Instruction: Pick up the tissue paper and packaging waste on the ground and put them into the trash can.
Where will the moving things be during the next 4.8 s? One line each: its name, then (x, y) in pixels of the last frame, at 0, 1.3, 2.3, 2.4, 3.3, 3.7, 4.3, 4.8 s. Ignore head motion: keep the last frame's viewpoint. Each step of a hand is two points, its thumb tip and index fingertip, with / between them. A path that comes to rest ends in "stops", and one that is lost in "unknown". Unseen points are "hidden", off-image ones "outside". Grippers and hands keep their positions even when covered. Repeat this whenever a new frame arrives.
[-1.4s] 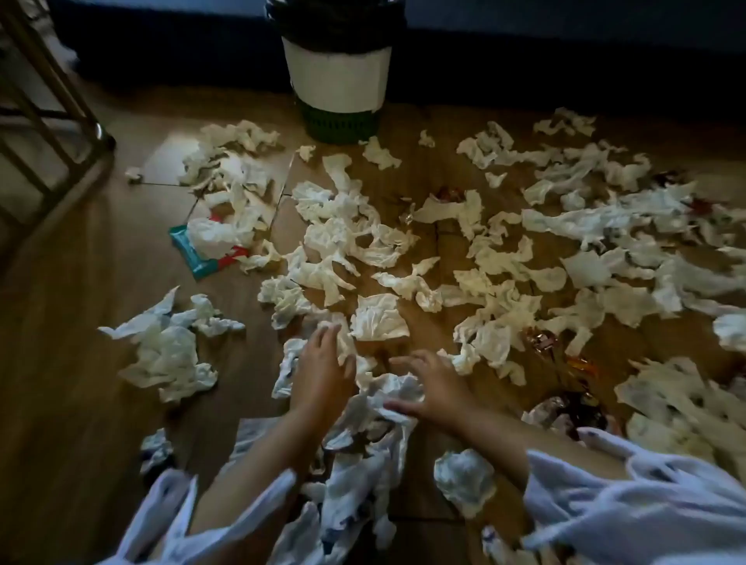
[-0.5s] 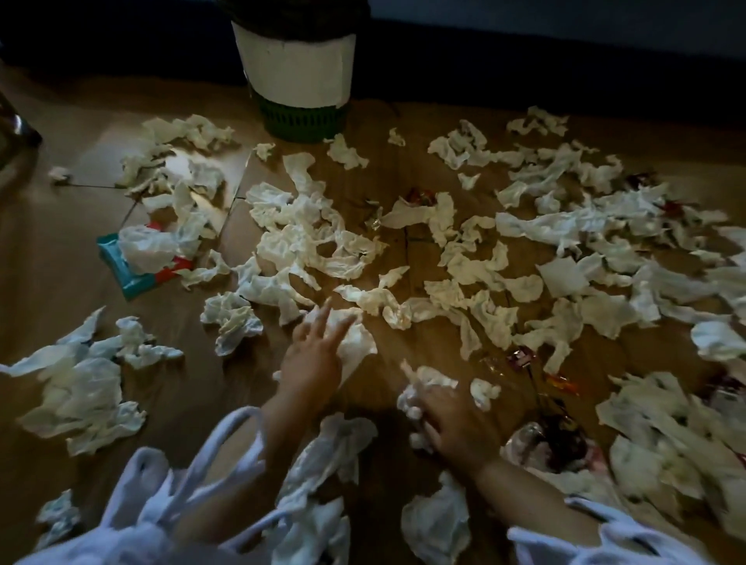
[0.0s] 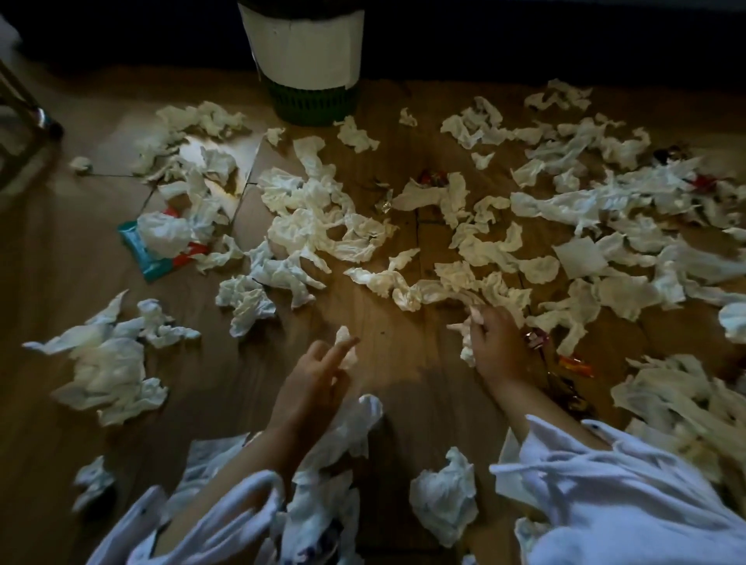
bunch of crumpled white tissues: (344, 350) (242, 447) hidden hidden hidden outside outside hidden
bunch of crumpled white tissues: (467, 335) (357, 412) hidden hidden hidden outside outside hidden
left hand: (350, 370)/(358, 333) (243, 425)/(223, 407) unknown
right hand: (475, 315)/(472, 316) (334, 392)/(346, 404) unknown

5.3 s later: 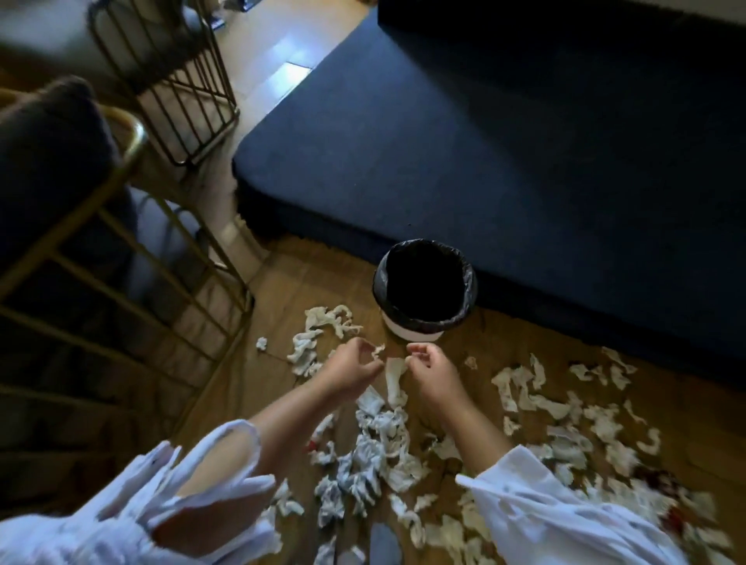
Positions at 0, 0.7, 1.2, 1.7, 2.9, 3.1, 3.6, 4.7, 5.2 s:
left hand: (384, 357)/(373, 344) outside outside outside outside outside outside outside outside
right hand: (408, 354)/(407, 344) outside outside outside outside outside outside outside outside

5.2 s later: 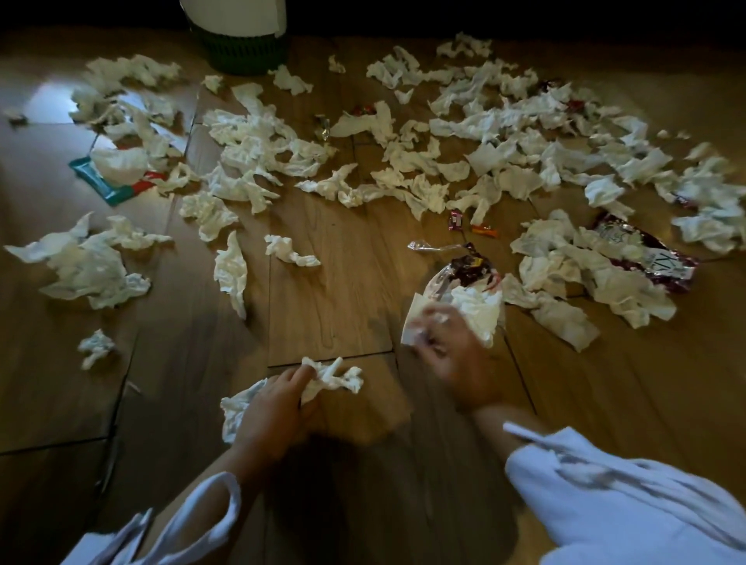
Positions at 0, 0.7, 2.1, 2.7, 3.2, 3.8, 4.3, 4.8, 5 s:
bunch of white tissues with a wrapper scrap: (289, 394) (292, 406) hidden hidden outside outside outside outside outside
bunch of twisted white tissues: (434, 326) (451, 334) hidden hidden outside outside hidden hidden hidden
dark brown and clear wrapper with tissue: (466, 289) (450, 291) hidden hidden outside outside hidden hidden hidden
left hand: (322, 396)/(321, 359) (319, 419)/(326, 379) unknown
right hand: (417, 339)/(409, 324) (446, 305)/(478, 299) unknown

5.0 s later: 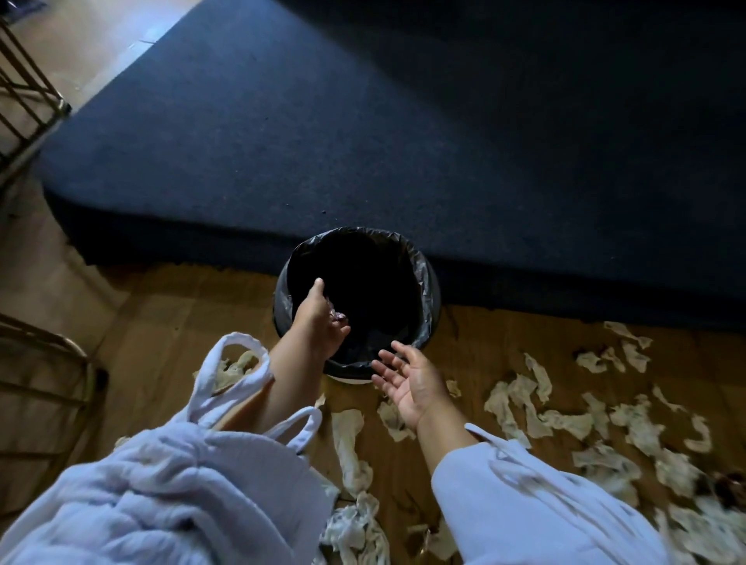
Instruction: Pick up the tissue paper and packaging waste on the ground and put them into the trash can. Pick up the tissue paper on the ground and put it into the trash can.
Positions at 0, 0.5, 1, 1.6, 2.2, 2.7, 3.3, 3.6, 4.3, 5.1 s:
left hand: (326, 279)/(334, 303) (352, 414)/(339, 391) unknown
right hand: (392, 347)/(386, 345) (417, 414)/(408, 403) outside unknown

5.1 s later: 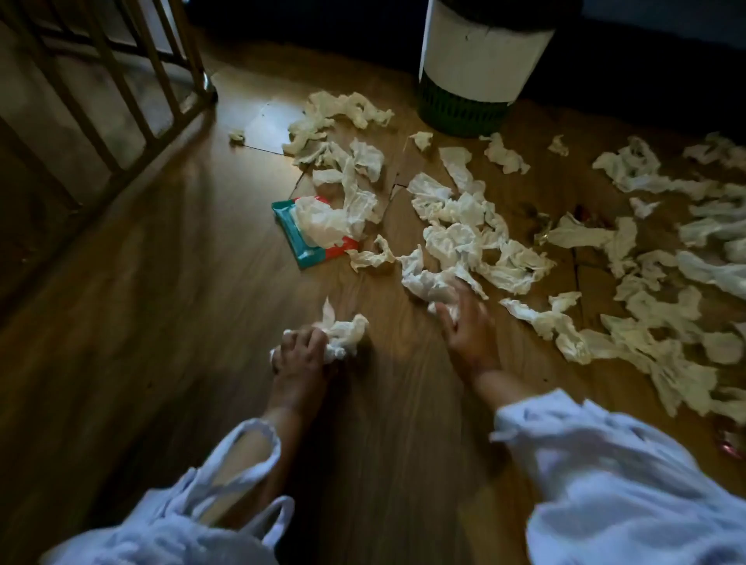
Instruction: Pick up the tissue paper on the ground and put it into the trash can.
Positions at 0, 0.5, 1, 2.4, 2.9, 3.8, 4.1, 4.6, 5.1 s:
clump of crumpled white tissues: (331, 338) (362, 367) (372, 346) (508, 4) outside hidden hidden hidden hidden
wad of twisted white tissues: (439, 297) (469, 348) (517, 331) outside outside hidden hidden hidden hidden
teal and red wet wipes pack: (314, 232) (314, 232) (314, 232) (314, 232) (314, 232) (314, 232) (314, 232) (314, 232) (302, 215)
left hand: (341, 354)/(325, 334) (368, 407)/(354, 393) (395, 361)/(383, 329) outside outside outside outside/(466, 13) (388, 22)/(374, 37) (364, 205)/(348, 185)
right hand: (437, 302)/(447, 278) (475, 360)/(481, 361) (509, 344)/(515, 333) outside outside outside (509, 16)/(494, 21) (475, 31)/(467, 50) (384, 237)/(385, 227)

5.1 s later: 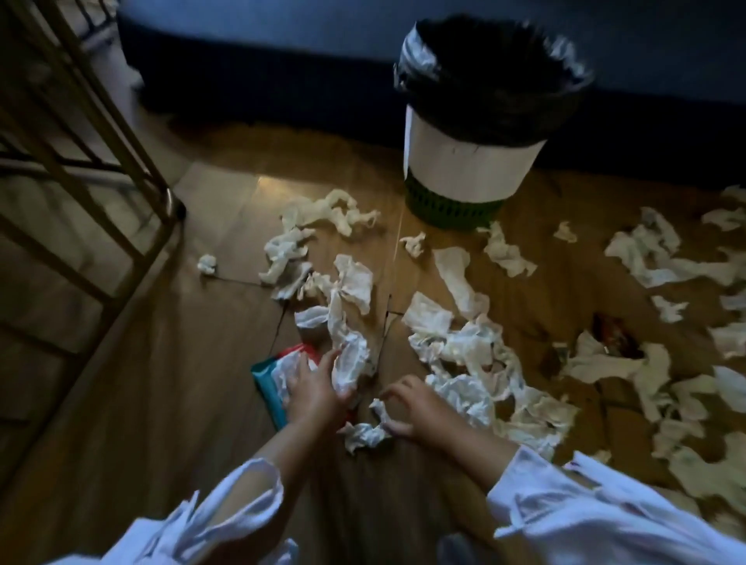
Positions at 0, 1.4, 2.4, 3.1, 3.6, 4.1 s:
teal and red wet wipes pack: (286, 384) (306, 389) (308, 387) (358, 267) (446, 67) (475, 21)
large bunch of white tissues: (457, 359) (452, 376) (433, 350) (474, 236) (544, 27) hidden
left hand: (354, 380)/(335, 345) (346, 332)/(342, 335) (333, 348)/(290, 339) (345, 234)/(345, 241) (424, 51)/(419, 52) (459, 14)/(449, 21)
right hand: (381, 420)/(381, 394) (456, 313)/(442, 313) (437, 299)/(446, 300) (509, 162)/(506, 175) outside (536, 54)/(527, 77)

